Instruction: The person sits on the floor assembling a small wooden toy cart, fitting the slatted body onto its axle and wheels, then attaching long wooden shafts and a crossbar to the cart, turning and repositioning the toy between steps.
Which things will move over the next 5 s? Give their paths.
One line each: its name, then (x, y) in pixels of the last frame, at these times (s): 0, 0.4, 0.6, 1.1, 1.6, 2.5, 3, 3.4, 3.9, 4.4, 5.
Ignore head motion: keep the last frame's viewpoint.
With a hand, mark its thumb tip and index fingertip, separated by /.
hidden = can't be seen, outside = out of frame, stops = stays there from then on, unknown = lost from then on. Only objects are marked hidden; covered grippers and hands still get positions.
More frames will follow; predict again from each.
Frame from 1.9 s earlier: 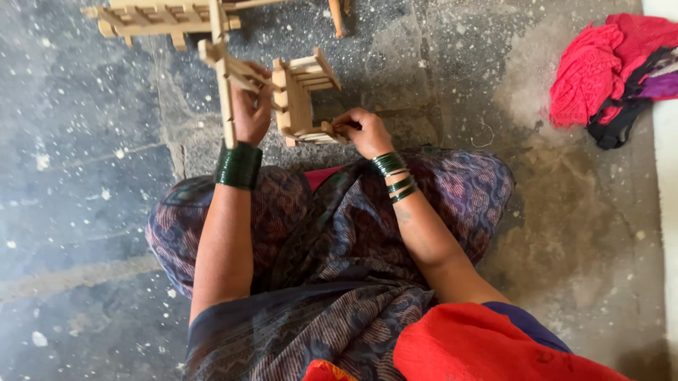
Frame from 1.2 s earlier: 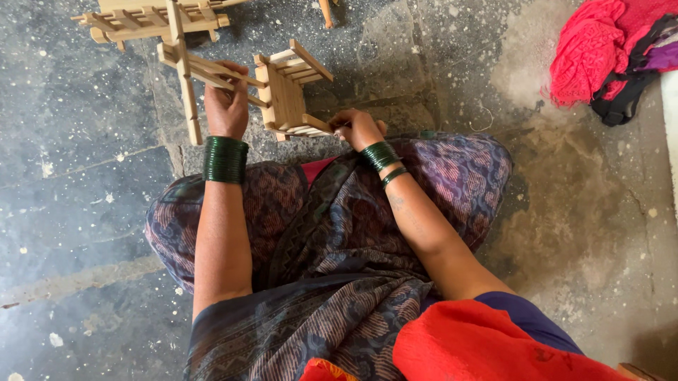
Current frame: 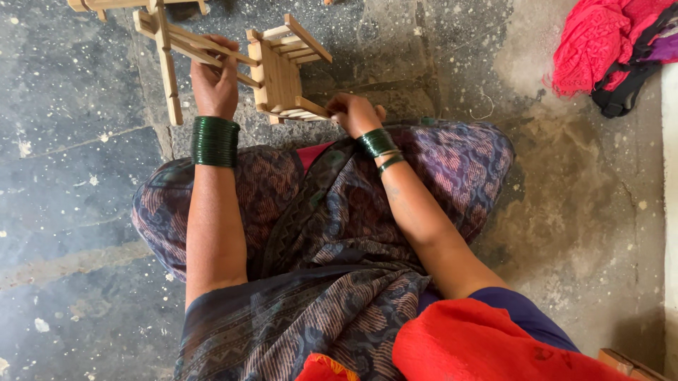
small wooden toy cart: (273, 74) (272, 73) (274, 74) (273, 73) (270, 74) (270, 74) (273, 75) (270, 72) (286, 75) (287, 77) (295, 75)
left hand: (232, 56)/(227, 43) (224, 58)/(219, 46) (228, 57)/(227, 47) (228, 56)/(226, 46) (221, 58)/(216, 45) (219, 55)/(218, 47) (229, 56)/(227, 48) (225, 57)/(223, 47) (265, 59)/(262, 48) (287, 74)/(276, 46) (298, 81)/(287, 39)
right hand: (335, 116)/(330, 107) (333, 118)/(331, 109) (335, 118)/(331, 109) (335, 118)/(330, 110) (328, 115)/(324, 106) (322, 113)/(316, 105) (311, 102)/(304, 92) (297, 91)/(291, 86) (316, 70)/(309, 65) (289, 25)/(282, 19) (308, 32)/(300, 26)

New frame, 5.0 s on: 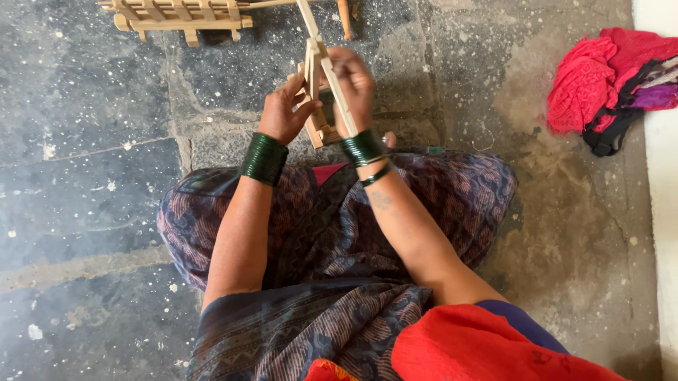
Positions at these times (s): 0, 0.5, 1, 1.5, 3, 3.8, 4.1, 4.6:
small wooden toy cart: (317, 101) (319, 99) (335, 86) (343, 84) (453, 78) (447, 83) stops
large wooden toy cart: (180, 13) (180, 13) (180, 13) (180, 13) (180, 13) outside outside outside
left hand: (319, 106)/(312, 69) (317, 109)/(309, 73) (327, 102)/(323, 75) (307, 87)/(322, 76) (336, 124)/(329, 110) (327, 140)/(318, 108) (321, 130)/(317, 104) (309, 103)/(303, 93)
right hand: (335, 63)/(328, 58) (350, 82)/(333, 105) (325, 120)/(327, 130) (278, 142)/(297, 141) (438, 69)/(451, 75) (339, 10)/(352, 20) (337, 9)/(348, 21) (305, 92)/(315, 98)

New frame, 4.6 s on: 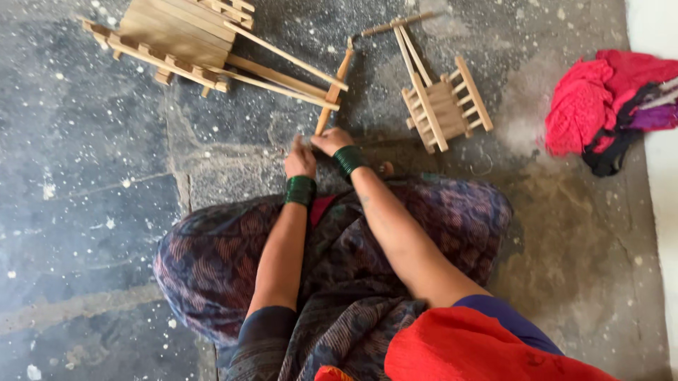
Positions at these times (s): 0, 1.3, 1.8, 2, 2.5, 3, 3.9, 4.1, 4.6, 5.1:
large wooden toy cart: (182, 32) (221, 118) (221, 132) (222, 140) (229, 142) (230, 143) (218, 135) (219, 135) (219, 140) (219, 142)
left hand: (307, 140)/(300, 129) (332, 178)/(328, 174) (336, 179)/(331, 173) (336, 179)/(331, 172) (335, 177)/(332, 170) (334, 174)/(333, 164) (333, 176)/(332, 168) (333, 177)/(332, 168) (332, 180)/(332, 168) (332, 184)/(334, 169)
right hand: (302, 133)/(312, 136) (363, 150)/(356, 140) (351, 158)/(332, 153) (373, 154)/(352, 142) (366, 170)/(358, 155) (356, 169)/(349, 163) (346, 149)/(342, 155) (351, 154)/(338, 157) (345, 157)/(338, 163) (346, 163)/(339, 166)

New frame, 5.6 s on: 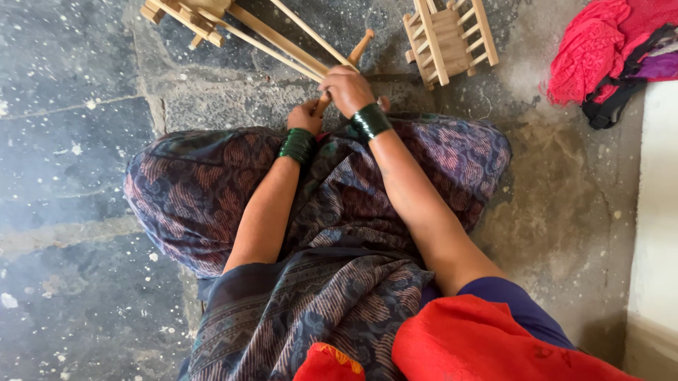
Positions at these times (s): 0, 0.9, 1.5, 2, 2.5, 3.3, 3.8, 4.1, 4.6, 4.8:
large wooden toy cart: (197, 11) (199, 13) (202, 10) (268, 1) outside outside outside outside outside outside
left hand: (322, 107)/(324, 96) (315, 126)/(309, 116) (293, 96)/(264, 75) (304, 99)/(275, 70) (305, 96)/(277, 66) (320, 122)/(323, 103) (333, 122)/(318, 103) (334, 126)/(324, 111) (338, 129)/(327, 114) (337, 132)/(326, 111)
right hand: (320, 75)/(313, 83) (344, 73)/(337, 71) (329, 97)/(319, 98) (328, 87)/(322, 88) outside (325, 86)/(321, 90) (262, 50)/(257, 57) outside/(228, 2) (272, 63)/(267, 73) (290, 91)/(284, 96)

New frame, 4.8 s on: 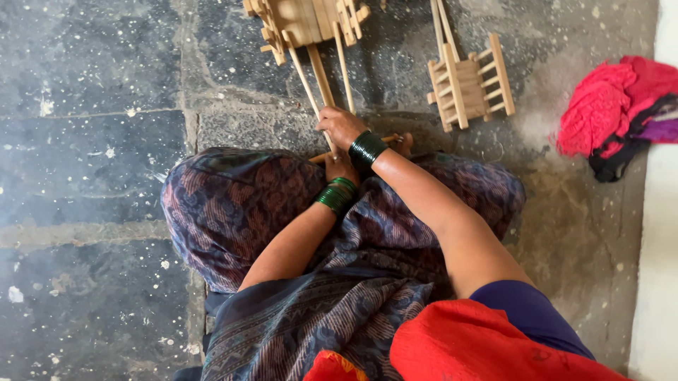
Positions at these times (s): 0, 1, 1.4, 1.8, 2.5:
left hand: (356, 164)/(347, 142) (357, 173)/(349, 160) (358, 171)/(347, 159) (359, 169)/(350, 157) (359, 170)/(354, 153)
right hand: (319, 123)/(313, 127) (322, 65)/(310, 77) (313, 39)/(304, 45) (326, 97)/(322, 104) (338, 140)/(339, 144)

